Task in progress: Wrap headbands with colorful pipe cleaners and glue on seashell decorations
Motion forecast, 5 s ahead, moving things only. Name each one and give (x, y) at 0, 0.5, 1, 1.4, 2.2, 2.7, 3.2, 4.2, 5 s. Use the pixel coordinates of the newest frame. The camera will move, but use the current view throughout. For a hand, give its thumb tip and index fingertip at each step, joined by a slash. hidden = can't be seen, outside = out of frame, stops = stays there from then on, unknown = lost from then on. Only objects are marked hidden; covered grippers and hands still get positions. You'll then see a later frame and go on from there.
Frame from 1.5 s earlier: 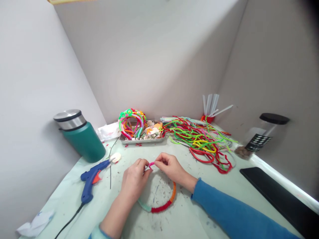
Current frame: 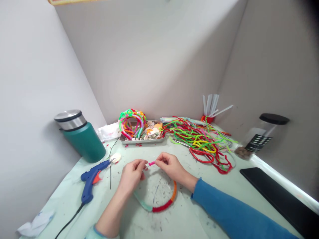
headband wrapped in multicolored pipe cleaners: (173, 199) (172, 196) (171, 197) (171, 196) (172, 197) (172, 197) (172, 189) (169, 178) (151, 205)
left hand: (147, 161)/(148, 167) (149, 167)/(152, 163) (149, 166)/(150, 167) (150, 167)/(148, 165) (152, 166)/(150, 168) (154, 167)/(150, 172) (149, 161)/(148, 169) (141, 158)/(144, 152) (148, 159)/(150, 161)
right hand: (156, 162)/(157, 164) (157, 161)/(157, 163) (156, 162)/(156, 163) (156, 162)/(155, 163) (156, 162)/(156, 163) (156, 163)/(155, 164) (162, 151)/(159, 158) (156, 165)/(153, 166) (179, 143)/(177, 143)

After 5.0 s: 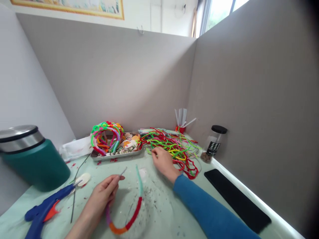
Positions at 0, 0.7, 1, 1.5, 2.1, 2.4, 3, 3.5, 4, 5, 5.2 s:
headband wrapped in multicolored pipe cleaners: (121, 230) (128, 232) (128, 236) outside outside outside outside outside outside outside outside
green pipe cleaner: (151, 152) (150, 155) (135, 170) (132, 180) (131, 182) (130, 183) stops
left hand: (120, 176)/(124, 177) (123, 181)/(125, 181) (125, 183)/(126, 185) (127, 185)/(126, 193) (131, 191)/(127, 188) (132, 192)/(130, 186) (130, 192)/(130, 195) (128, 186)/(125, 192) (129, 185)/(125, 191) (131, 190)/(126, 189) (131, 191)/(128, 189)
right hand: (154, 154)/(152, 155) (155, 155)/(155, 157) (138, 170)/(138, 172) (136, 177)/(134, 180) (134, 180)/(131, 182) (134, 179)/(131, 182) (135, 181)/(132, 182) (135, 179)/(133, 182) (134, 181)/(132, 184) stops

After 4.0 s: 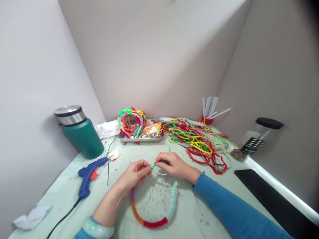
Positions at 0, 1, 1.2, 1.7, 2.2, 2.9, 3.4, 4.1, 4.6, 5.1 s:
headband wrapped in multicolored pipe cleaners: (141, 221) (141, 219) (141, 219) (141, 219) (142, 214) (146, 208) (149, 209) (149, 203) (147, 199) (149, 198)
green pipe cleaner: (155, 166) (155, 166) (155, 166) (155, 166) (155, 167) (161, 172) (152, 165) (153, 161) (158, 160) (155, 158)
left hand: (154, 166)/(150, 171) (156, 171)/(151, 169) (156, 172)/(152, 169) (155, 172)/(152, 171) (153, 169)/(152, 170) (152, 164)/(148, 165) (153, 165)/(149, 165) (150, 162)/(149, 161) (147, 158)/(145, 160) (146, 157)/(144, 164)
right hand: (158, 164)/(156, 166) (158, 164)/(157, 166) (158, 165)/(155, 166) (158, 165)/(156, 167) (156, 168)/(157, 171) (157, 159)/(155, 161) (154, 165)/(155, 168) (158, 162)/(156, 164) (156, 163)/(156, 163) (158, 158)/(156, 159)

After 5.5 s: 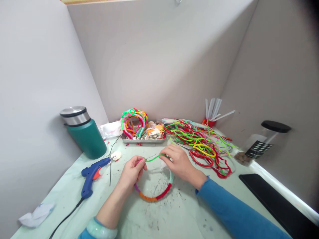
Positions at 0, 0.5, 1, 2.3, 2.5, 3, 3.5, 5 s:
headband wrapped in multicolored pipe cleaners: (151, 199) (151, 205) (154, 226) (155, 212) (156, 211) (153, 210) (153, 208) (153, 218)
green pipe cleaner: (158, 157) (156, 161) (161, 164) (160, 171) (158, 170) (162, 165) (157, 171) (185, 164)
left hand: (147, 159)/(145, 164) (152, 164)/(151, 171) (164, 175)/(163, 185) (157, 167)/(160, 167) (155, 164)/(155, 169) (152, 164)/(150, 172) (149, 164)/(149, 171) (154, 170)/(154, 177)
right hand: (161, 157)/(161, 157) (161, 158)/(157, 160) (162, 155)/(161, 158) (163, 173)/(162, 176) (162, 172)/(161, 175) (169, 157)/(167, 159) (160, 175)/(162, 169) (156, 173)/(157, 176)

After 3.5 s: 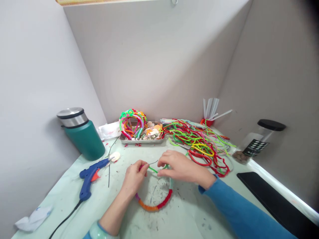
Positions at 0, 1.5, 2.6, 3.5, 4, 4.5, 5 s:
headband wrapped in multicolored pipe cleaners: (152, 208) (151, 219) (153, 218) (152, 209) (152, 208) (154, 211) (156, 209)
green pipe cleaner: (156, 171) (183, 163) (157, 168) (158, 171) (158, 163) (159, 175) (154, 167)
left hand: (148, 164)/(148, 171) (152, 170)/(153, 177) (158, 170)/(157, 176) (152, 165)/(154, 167) (149, 164)/(151, 167) (150, 166)/(152, 171) (150, 166)/(154, 169)
right hand: (159, 175)/(161, 169) (154, 173)/(155, 176) (160, 165)/(161, 169) (162, 174)/(161, 174) (164, 159)/(162, 161) (166, 182)/(167, 182) (159, 170)/(161, 173)

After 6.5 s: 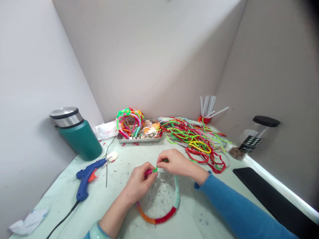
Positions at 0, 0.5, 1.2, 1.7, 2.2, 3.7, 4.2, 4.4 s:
headband wrapped in multicolored pipe cleaners: (151, 220) (150, 221) (151, 208) (152, 208) (151, 226) (156, 211) (148, 212) (149, 212)
green pipe cleaner: (156, 169) (156, 172) (157, 161) (154, 167) (157, 164) (155, 176) (157, 165) (157, 162)
left hand: (155, 172)/(155, 175) (158, 173)/(160, 173) (149, 163)/(151, 164) (148, 163)/(150, 164) (155, 173)/(159, 179) (151, 163)/(151, 169) stops
right hand: (160, 165)/(159, 167) (161, 171)/(162, 174) (162, 162)/(162, 164) (160, 167)/(159, 169) (158, 156)/(156, 158) (162, 183)/(158, 181) (163, 161)/(159, 163) (164, 158)/(160, 161)

